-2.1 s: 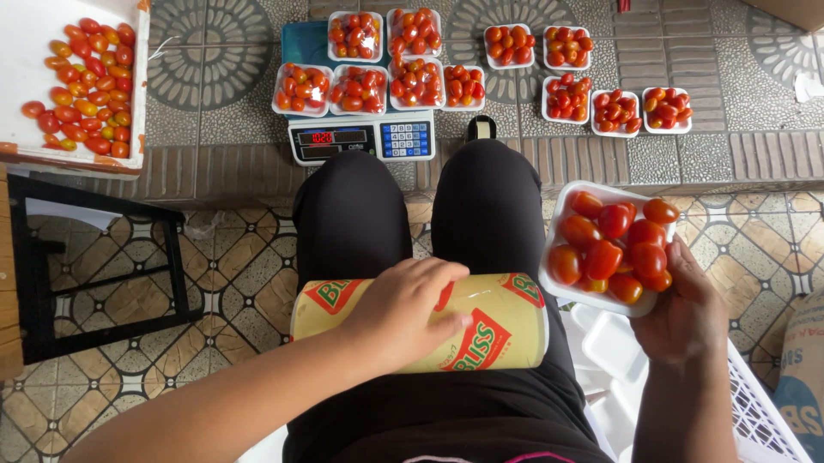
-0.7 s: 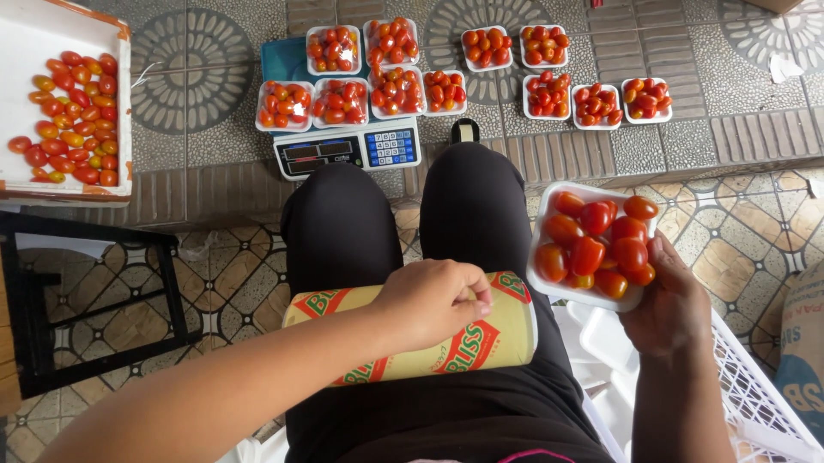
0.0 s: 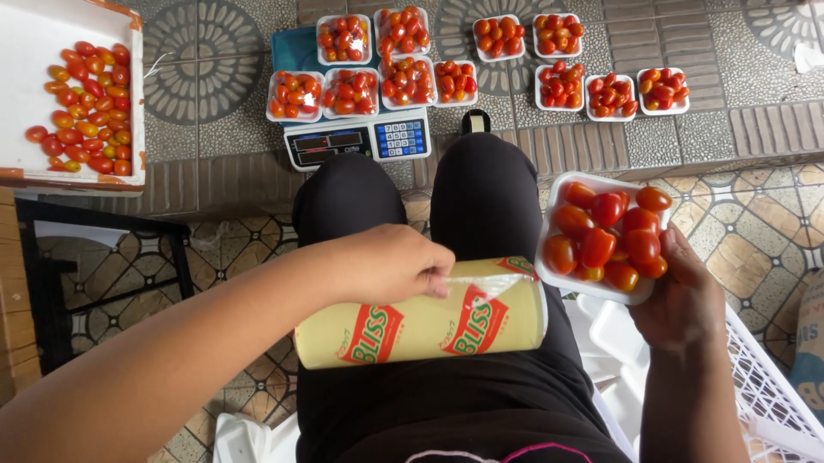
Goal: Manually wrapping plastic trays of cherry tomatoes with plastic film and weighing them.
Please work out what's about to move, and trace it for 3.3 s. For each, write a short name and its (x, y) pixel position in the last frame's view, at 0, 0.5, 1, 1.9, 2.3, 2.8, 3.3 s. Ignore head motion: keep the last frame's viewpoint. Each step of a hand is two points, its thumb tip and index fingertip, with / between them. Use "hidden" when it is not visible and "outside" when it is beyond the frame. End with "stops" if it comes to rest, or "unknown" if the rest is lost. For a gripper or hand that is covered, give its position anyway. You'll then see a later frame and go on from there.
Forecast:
white tray of cherry tomatoes: (604, 237) (607, 235) (610, 239) (615, 243) (612, 236) (519, 204) (531, 202)
yellow Bliss plastic film roll: (420, 313) (415, 294) (418, 302) (423, 301) (425, 302) (428, 328) (431, 318)
left hand: (448, 296)/(418, 291) (449, 269)/(429, 268) (410, 271)/(367, 275) (424, 264)/(388, 286) (445, 330)/(475, 315) (448, 389)/(477, 387) (447, 364)/(415, 367)
right hand: (666, 234)/(635, 215) (668, 227)/(640, 208) (676, 236)/(610, 198) (677, 241)/(609, 204) (675, 233)/(612, 192) (576, 175)/(550, 165) (583, 173)/(544, 159)

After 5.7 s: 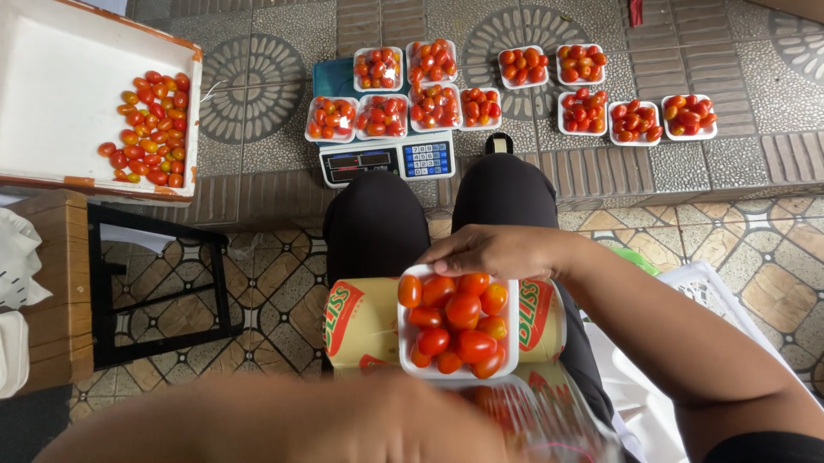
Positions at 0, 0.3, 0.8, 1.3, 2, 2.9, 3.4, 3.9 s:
white tray of cherry tomatoes: (458, 322) (458, 343) (456, 338) (455, 330) stops
right hand: (436, 261)/(412, 272) (438, 296)/(414, 298) (450, 274)/(428, 281) (485, 227)/(448, 250) (498, 229)/(473, 265) (507, 238)/(492, 274) (539, 221)/(529, 256) (519, 244)/(523, 266)

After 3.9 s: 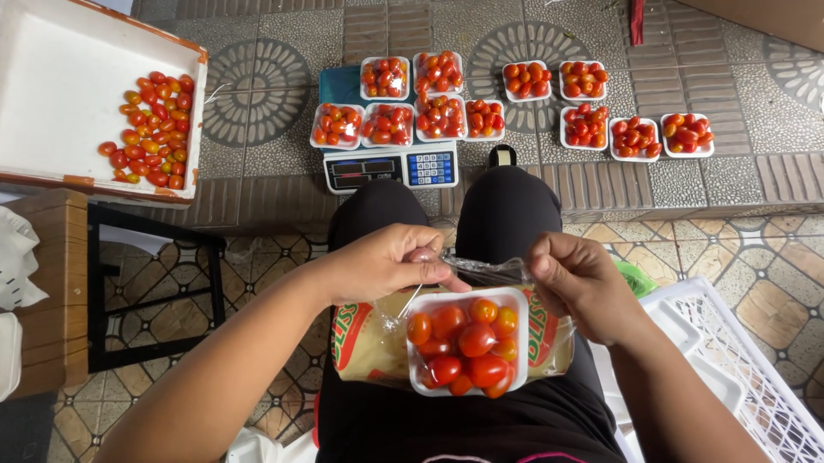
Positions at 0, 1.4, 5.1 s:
left hand: (456, 269)/(415, 260) (421, 254)/(418, 273) unknown
right hand: (531, 258)/(533, 279) (500, 273)/(498, 284) unknown

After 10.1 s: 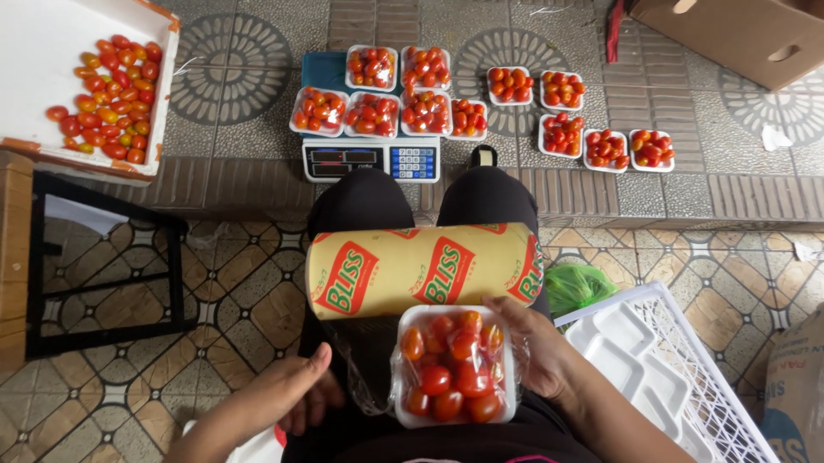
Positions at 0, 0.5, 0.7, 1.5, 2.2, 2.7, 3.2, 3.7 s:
white tray of cherry tomatoes: (453, 365) (446, 358) (448, 362) (441, 351) (435, 351) stops
teal-handled knife: hidden hidden hidden hidden (659, 261) (550, 282) (504, 293) (610, 291)
left hand: (329, 346)/(345, 407) (404, 277)/(464, 312) (427, 292)/(456, 313) (426, 295)/(431, 309) (420, 287)/(440, 297) (421, 290)/(432, 301) (419, 290)/(427, 305) (407, 282)/(410, 299)
right hand: (488, 300)/(472, 312) (482, 294)/(461, 302) (481, 298)/(461, 297) (501, 260)/(503, 224) (692, 300)/(681, 275) (608, 292)/(584, 273) (569, 276)/(521, 276) (680, 299)/(640, 279)

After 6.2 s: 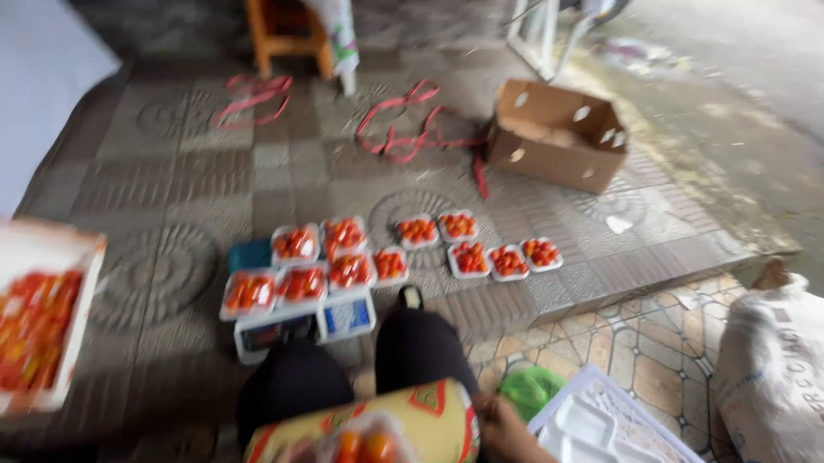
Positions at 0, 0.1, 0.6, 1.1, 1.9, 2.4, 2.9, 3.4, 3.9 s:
right hand: (460, 419)/(458, 417) (493, 407)/(493, 408) (441, 451)/(400, 434) (426, 434)/(435, 454) (427, 448)/outside outside/(442, 454) (451, 438)/(459, 448) (449, 434)/(459, 441) (453, 444)/(457, 448)

